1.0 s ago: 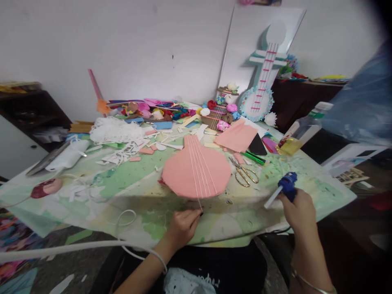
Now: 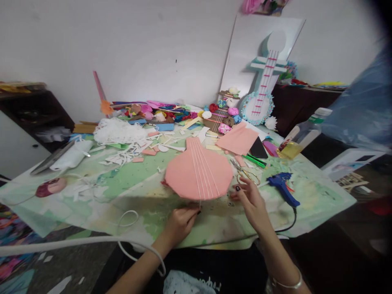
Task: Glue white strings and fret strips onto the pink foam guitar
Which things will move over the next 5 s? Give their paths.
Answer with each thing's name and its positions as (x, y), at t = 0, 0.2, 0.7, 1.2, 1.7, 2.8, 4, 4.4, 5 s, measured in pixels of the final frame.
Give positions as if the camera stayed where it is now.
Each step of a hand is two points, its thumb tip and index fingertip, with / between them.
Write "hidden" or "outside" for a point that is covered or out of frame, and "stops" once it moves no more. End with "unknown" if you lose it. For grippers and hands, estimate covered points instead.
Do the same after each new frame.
blue hot glue gun: (282, 184) (282, 184) (282, 184) (282, 184) (282, 184) (282, 184) hidden hidden (231, 153)
pink foam guitar: (199, 171) (199, 171) (198, 171) (193, 155) (181, 132) (202, 153) stops
white string: (199, 194) (199, 193) (199, 194) (202, 190) hidden (203, 161) stops
left hand: (195, 213)/(202, 211) (192, 210)/(201, 208) (192, 205)/(195, 214) (180, 185)/(183, 190) (172, 136)/(172, 137) (201, 153)/(202, 155) (203, 151)/(207, 153) stops
right hand: (238, 188)/(239, 179) (228, 182)/(230, 179) (222, 182)/(224, 173) (228, 178)/(229, 165) (187, 160)/(186, 153) (186, 172)/(187, 165) unknown

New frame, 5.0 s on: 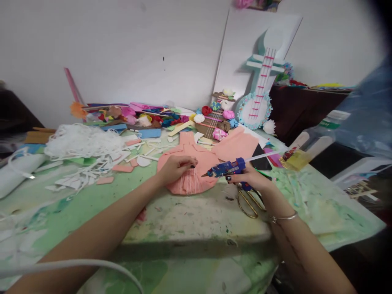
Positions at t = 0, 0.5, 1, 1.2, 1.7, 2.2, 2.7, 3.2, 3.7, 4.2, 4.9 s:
blue hot glue gun: (229, 169) (229, 176) (226, 178) (226, 177) (226, 177) (225, 176) (226, 173) stops
right hand: (228, 179)/(226, 174) (226, 186)/(221, 177) (223, 189)/(217, 180) (224, 187)/(218, 181) (223, 187)/(217, 179) (223, 185)/(220, 180) (223, 183)/(217, 174) stops

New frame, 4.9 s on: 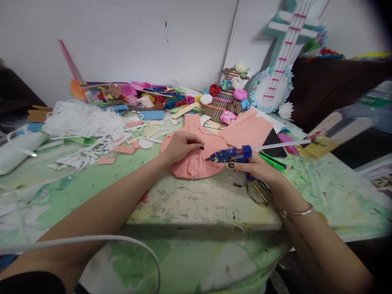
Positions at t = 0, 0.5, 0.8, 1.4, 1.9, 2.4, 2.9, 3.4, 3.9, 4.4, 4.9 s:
blue hot glue gun: (235, 155) (236, 153) (237, 153) (235, 150) (233, 143) (231, 144) (232, 146) (231, 143) stops
right hand: (230, 166)/(224, 157) (230, 163)/(225, 156) (232, 161)/(226, 154) (230, 156)/(228, 154) (230, 151)/(229, 150) (227, 153)/(222, 151) (228, 155)/(226, 153) (227, 152)/(221, 148) stops

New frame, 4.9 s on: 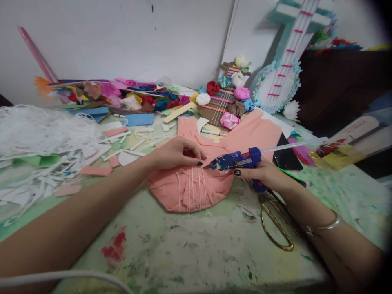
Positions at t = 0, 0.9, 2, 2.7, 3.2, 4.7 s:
right hand: (233, 172)/(227, 168) (237, 174)/(231, 169) (235, 178)/(233, 174) (235, 179)/(229, 173) (235, 179)/(232, 173) (234, 171)/(227, 165)

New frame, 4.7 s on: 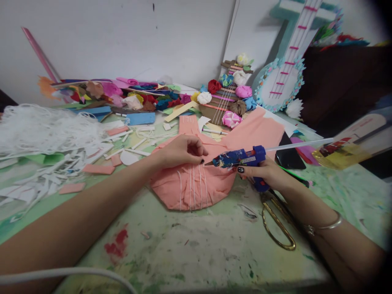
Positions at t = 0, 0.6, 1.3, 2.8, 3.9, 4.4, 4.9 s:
blue hot glue gun: (244, 158) (243, 167) (244, 166) (247, 182) (246, 184) (250, 186) (252, 167)
right hand: (235, 170)/(229, 164) (238, 182)/(228, 174) (240, 180)/(231, 171) (246, 201)/(229, 189) (245, 202)/(233, 193) (249, 205)/(235, 186) (245, 181)/(234, 169)

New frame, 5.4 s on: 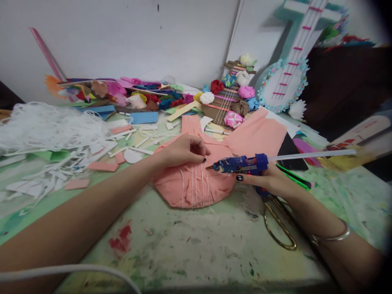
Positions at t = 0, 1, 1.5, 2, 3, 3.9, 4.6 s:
blue hot glue gun: (246, 166) (245, 167) (274, 147) (276, 147) (244, 160) stops
left hand: (204, 160)/(203, 157) (204, 160)/(203, 157) (203, 159)/(203, 156) (207, 156)/(207, 155) (207, 149)/(208, 153) stops
right hand: (238, 180)/(227, 165) (238, 182)/(226, 167) (260, 153)/(259, 155) (262, 154)/(264, 158) (233, 170)/(228, 162) (232, 170)/(228, 163) (233, 171)/(233, 170)

